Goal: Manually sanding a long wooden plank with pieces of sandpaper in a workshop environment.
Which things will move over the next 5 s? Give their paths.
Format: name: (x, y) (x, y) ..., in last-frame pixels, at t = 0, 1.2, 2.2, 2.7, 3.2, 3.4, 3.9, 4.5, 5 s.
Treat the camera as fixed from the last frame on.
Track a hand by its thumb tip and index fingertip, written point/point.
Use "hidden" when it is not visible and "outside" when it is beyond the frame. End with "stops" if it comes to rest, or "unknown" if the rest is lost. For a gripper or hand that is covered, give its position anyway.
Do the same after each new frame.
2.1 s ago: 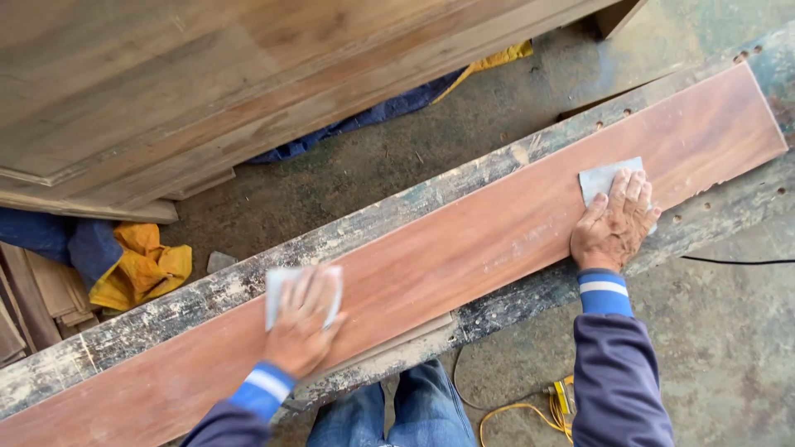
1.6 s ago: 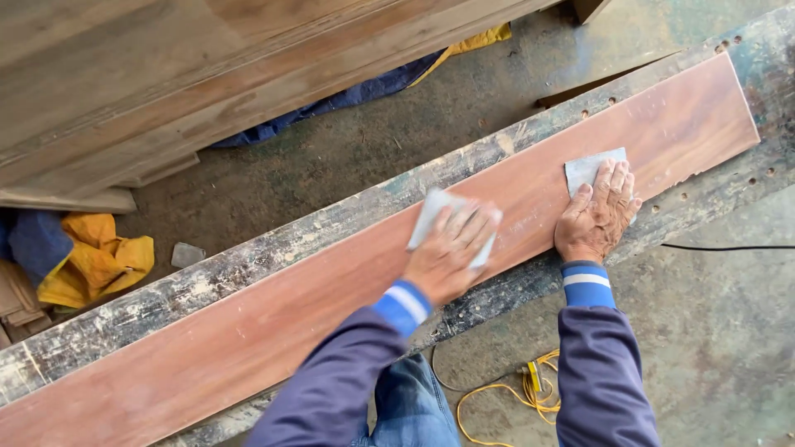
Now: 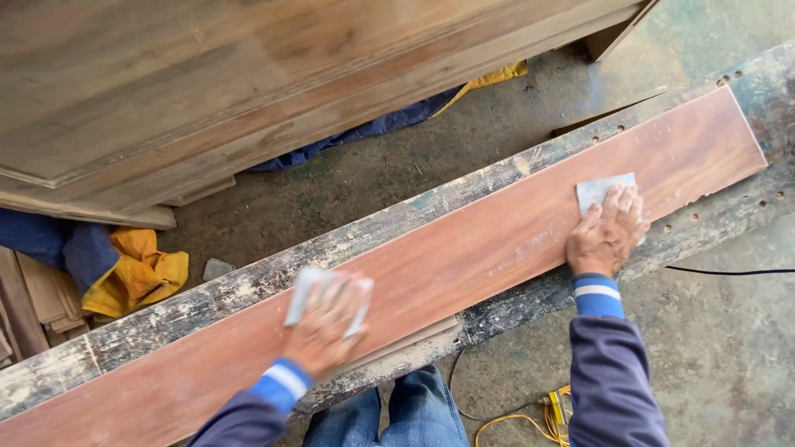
folded pale gray sandpaper: (329, 302) (273, 323) (273, 329) (277, 326) (272, 330) (273, 326) (279, 326) (423, 244) (169, 377)
folded pale gray sandpaper: (609, 209) (401, 345) (436, 248) (440, 255) (453, 235) (527, 206) (578, 202) (611, 197) (389, 320)
left hand: (367, 327)/(362, 286) (310, 346)/(306, 304) (310, 351)/(306, 309) (311, 351)/(307, 310) (309, 349)/(304, 308) (309, 349)/(304, 308) (322, 345)/(315, 302) (455, 277)/(459, 232) (213, 390)/(201, 350)
right hand: (585, 208)/(609, 188) outside (403, 262)/(421, 221) (422, 259)/(428, 229) (434, 239)/(438, 209) (481, 213)/(500, 184) (546, 207)/(560, 178) (581, 197)/(605, 172) (372, 333)/(376, 297)

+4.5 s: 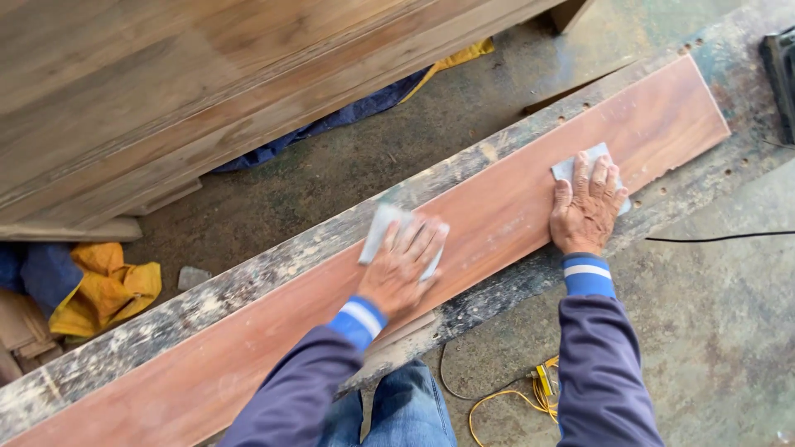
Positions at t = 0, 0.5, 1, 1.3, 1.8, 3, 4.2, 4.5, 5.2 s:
folded pale gray sandpaper: (402, 242) (144, 402) (73, 431) (66, 437) (54, 436) (284, 332) (482, 203) stops
folded pale gray sandpaper: (590, 181) (372, 324) (261, 365) (239, 361) (196, 377) (384, 319) (673, 82) (624, 129) (714, 124)
left hand: (437, 274)/(439, 227) (194, 409)/(177, 370) (129, 426)/(102, 390) (123, 431)/(96, 396) (111, 432)/(83, 396) (323, 358)/(322, 313) (512, 236)/(518, 191) stops
right hand: (560, 183)/(583, 155) (356, 338)/(357, 301) (246, 387)/(247, 346) (239, 375)/(227, 347) (199, 386)/(189, 355) (370, 318)/(369, 289) (628, 99)/(635, 71) (598, 143)/(598, 116) (672, 139)/(676, 122)

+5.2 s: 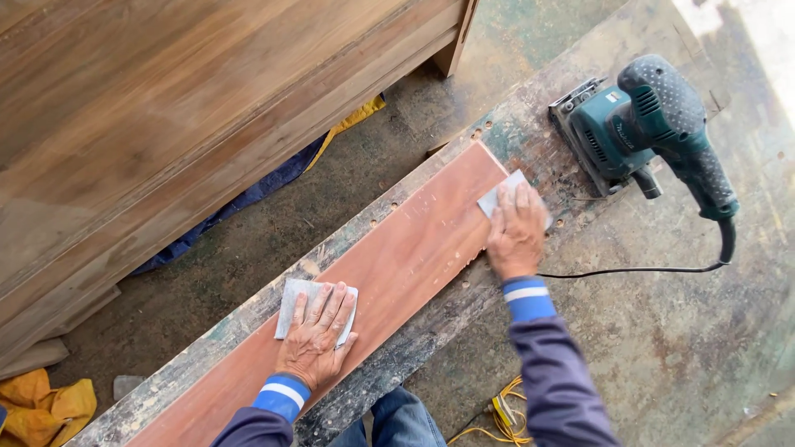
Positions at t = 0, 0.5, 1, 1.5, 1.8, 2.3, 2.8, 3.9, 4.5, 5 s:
folded pale gray sandpaper: (316, 312) (315, 313) (315, 317) (205, 403) (193, 412) (196, 415) (194, 413) (198, 400) outside outside
folded pale gray sandpaper: (514, 205) (492, 207) (467, 198) (482, 211) (311, 355) (375, 293) (466, 188) (403, 265) (290, 343) (176, 443)
left hand: (355, 335)/(350, 293) (354, 336)/(349, 295) (353, 342)/(347, 298) (259, 410)/(247, 371) (238, 423)/(225, 383) (240, 424)/(227, 384) (240, 423)/(224, 384) (244, 415)/(229, 375) outside/(140, 430) outside
right hand: (489, 217)/(490, 200) (467, 213)/(473, 190) (436, 210)/(436, 186) (446, 225)/(448, 201) (307, 371)/(289, 346) (353, 317)/(349, 293) (438, 197)/(442, 173) (388, 290)/(384, 266) (284, 353)/(272, 329) outside/(151, 438)

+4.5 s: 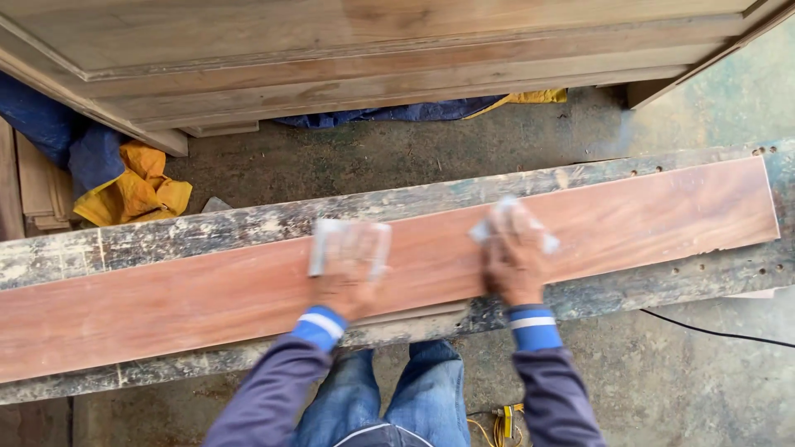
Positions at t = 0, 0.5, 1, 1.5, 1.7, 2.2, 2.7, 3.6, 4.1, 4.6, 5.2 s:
folded pale gray sandpaper: (349, 250) (176, 298) (164, 299) (166, 299) (165, 298) (169, 298) (177, 278) outside outside outside outside
folded pale gray sandpaper: (513, 231) (388, 256) (304, 317) (347, 301) (383, 269) (372, 262) (515, 244) (127, 276) (26, 298) (74, 301) (73, 303)
left hand: (380, 269)/(371, 229) (223, 298)/(196, 262) (215, 300)/(190, 264) (217, 301)/(194, 265) (216, 299)/(192, 264) (217, 301)/(195, 265) (224, 283)/(199, 250) outside outside outside outside
right hand: (498, 237)/(505, 211) (377, 267)/(371, 241) (304, 326)/(291, 300) (332, 311)/(325, 287) (374, 280)/(367, 254) (363, 277)/(354, 247) (491, 243)/(501, 217) (142, 299)/(107, 277) (41, 321)/(6, 307) (90, 321)/(57, 312) (88, 323)/(52, 313)

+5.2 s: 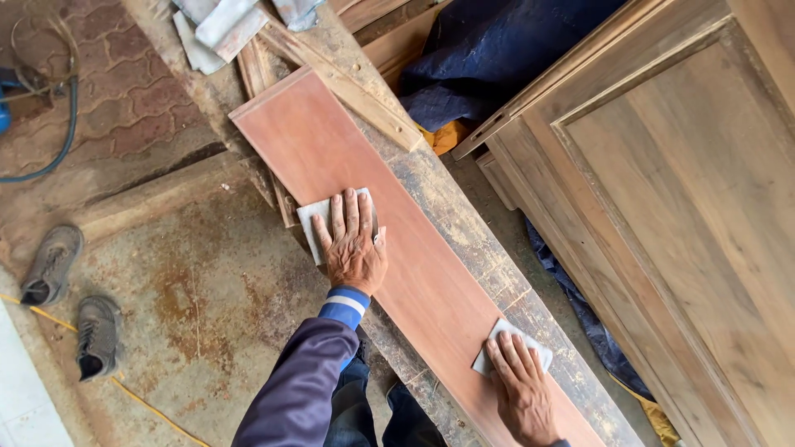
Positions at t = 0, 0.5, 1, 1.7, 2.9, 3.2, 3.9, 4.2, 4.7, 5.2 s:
folded pale gray sandpaper: (337, 225) (367, 225) (474, 316) (501, 368) (489, 343) (470, 324) (308, 156) (265, 137) (240, 133) (244, 129)
folded pale gray sandpaper: (512, 354) (555, 369) (520, 427) outside outside outside (471, 311) (368, 194) (375, 210) (364, 179)
left hand: (384, 228)/(363, 191) (414, 235)/(398, 198) (502, 341)/(507, 303) (523, 390)/(535, 354) (521, 366)/(527, 331) (502, 345)/(504, 307) (355, 168)/(342, 131) (308, 136)/(287, 102) (284, 138)/(263, 100) (286, 137)/(266, 97)
right hand: (493, 366)/(486, 334) (535, 381)/(550, 355) (510, 437)/(530, 415) outside outside unknown

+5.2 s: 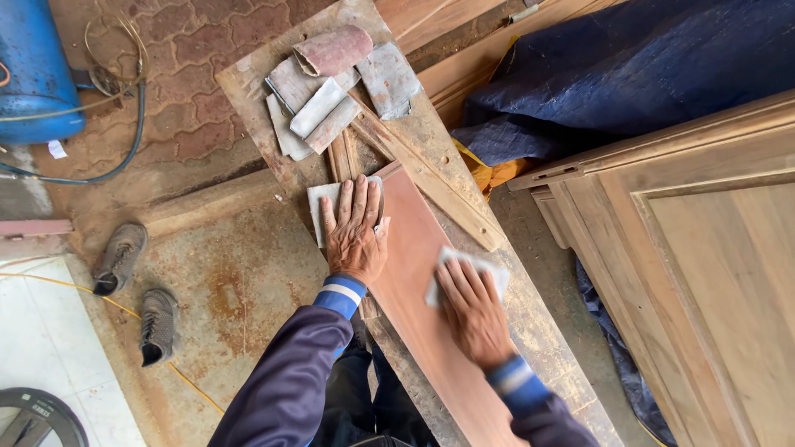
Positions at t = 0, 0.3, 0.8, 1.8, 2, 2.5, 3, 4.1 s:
folded pale gray sandpaper: (345, 211) (348, 211) (427, 224) (455, 276) (451, 281) (449, 328) (499, 388) (530, 420)
folded pale gray sandpaper: (467, 281) (466, 285) (539, 366) (520, 426) (451, 375) outside outside outside
left hand: (386, 221)/(373, 181) (391, 221)/(380, 182) (453, 260)/(466, 223) (436, 302)/(471, 299) (431, 311)/(466, 305) (416, 355)/(454, 359) (467, 415)/(506, 418) (502, 443)/(537, 445)
right hand: (447, 297)/(441, 264) (446, 301)/(441, 268) (509, 367)/(532, 341) (499, 415)/(539, 411) (435, 381)/(472, 361) (510, 437)/(542, 445) outside outside

